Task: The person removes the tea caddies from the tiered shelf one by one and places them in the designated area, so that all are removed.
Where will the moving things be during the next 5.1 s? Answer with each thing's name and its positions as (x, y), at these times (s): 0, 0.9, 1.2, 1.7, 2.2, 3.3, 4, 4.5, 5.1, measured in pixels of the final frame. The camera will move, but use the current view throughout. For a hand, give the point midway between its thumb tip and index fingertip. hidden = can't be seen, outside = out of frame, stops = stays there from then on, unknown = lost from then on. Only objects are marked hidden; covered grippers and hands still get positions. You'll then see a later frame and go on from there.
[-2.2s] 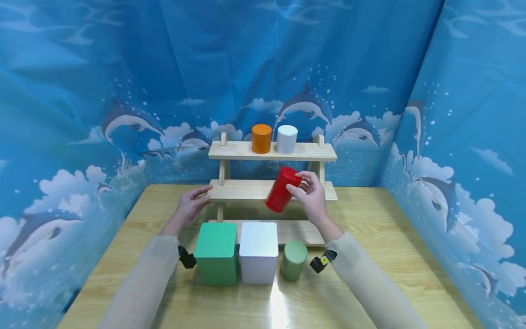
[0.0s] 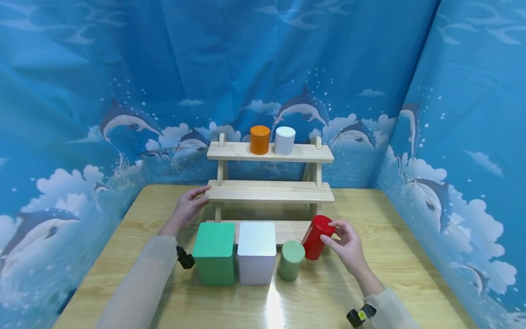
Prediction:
red cylindrical tea caddy: (318, 238) (318, 257) stops
right hand: (326, 229) (323, 255) (323, 257) (326, 249) (327, 239) (316, 212) (309, 187) (303, 174) (300, 158)

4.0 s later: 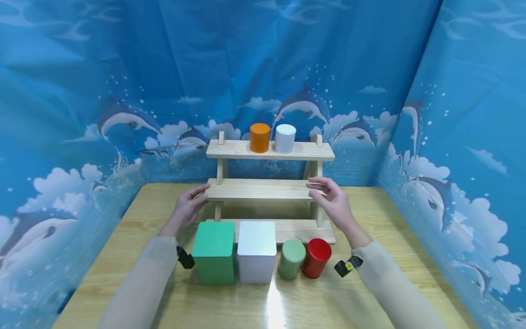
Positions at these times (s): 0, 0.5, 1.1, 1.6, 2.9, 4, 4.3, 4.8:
white cylindrical tea caddy: (285, 138) (285, 138) (285, 138) (285, 138) (284, 139) (288, 144) (290, 146) (297, 157)
right hand: (310, 186) (304, 173) (301, 157) (298, 143) (287, 131) (288, 137) (292, 140) (300, 151)

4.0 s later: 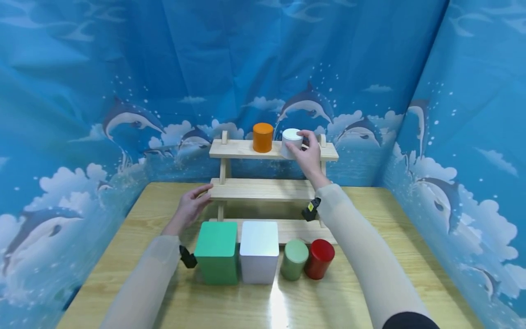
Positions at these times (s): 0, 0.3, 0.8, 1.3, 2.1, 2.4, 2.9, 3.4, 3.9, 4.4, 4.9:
white cylindrical tea caddy: (291, 143) (293, 146) (300, 157) (301, 169) (304, 187) (305, 195) (310, 203) (320, 211) (336, 220) (351, 230) (357, 242)
right hand: (292, 137) (295, 140) (303, 151) (306, 163) (310, 182) (312, 191) (318, 201) (328, 211) (345, 220) (360, 231) (365, 243)

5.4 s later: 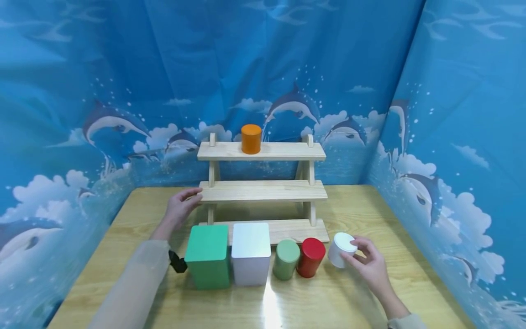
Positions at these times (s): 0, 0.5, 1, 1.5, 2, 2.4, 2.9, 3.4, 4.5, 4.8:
white cylindrical tea caddy: (342, 249) (338, 258) (337, 260) stops
right hand: (348, 250) (340, 257) (338, 260) (348, 255) (350, 244) (347, 235) (337, 222) (324, 214) (301, 197) (297, 191)

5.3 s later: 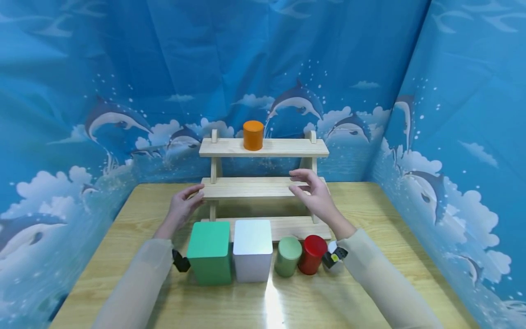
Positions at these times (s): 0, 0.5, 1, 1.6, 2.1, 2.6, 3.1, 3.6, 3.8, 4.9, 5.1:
orange cylindrical tea caddy: (253, 135) (253, 135) (253, 135) (253, 135) (253, 135) (253, 136) (253, 136) (253, 138) (254, 139) (257, 150) (258, 152)
right hand: (291, 180) (281, 170) (274, 155) (263, 139) (257, 130) (250, 128) (250, 131) (251, 133) (252, 134) (258, 144) (261, 147)

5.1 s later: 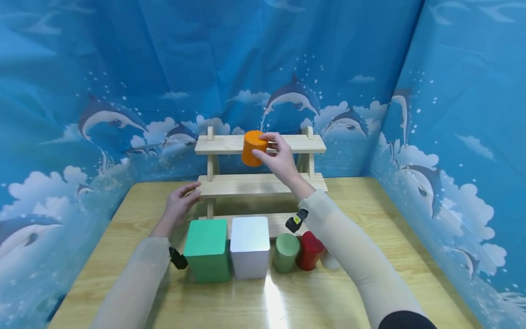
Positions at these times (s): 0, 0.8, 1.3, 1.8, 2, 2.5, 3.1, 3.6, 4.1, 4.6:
orange cylindrical tea caddy: (254, 149) (265, 166) (272, 177) (286, 185) (292, 187) (308, 197) (327, 209) (347, 222) (362, 232) (362, 243)
right hand: (257, 144) (268, 162) (277, 171) (291, 181) (298, 184) (314, 194) (333, 208) (353, 221) (368, 232) (366, 243)

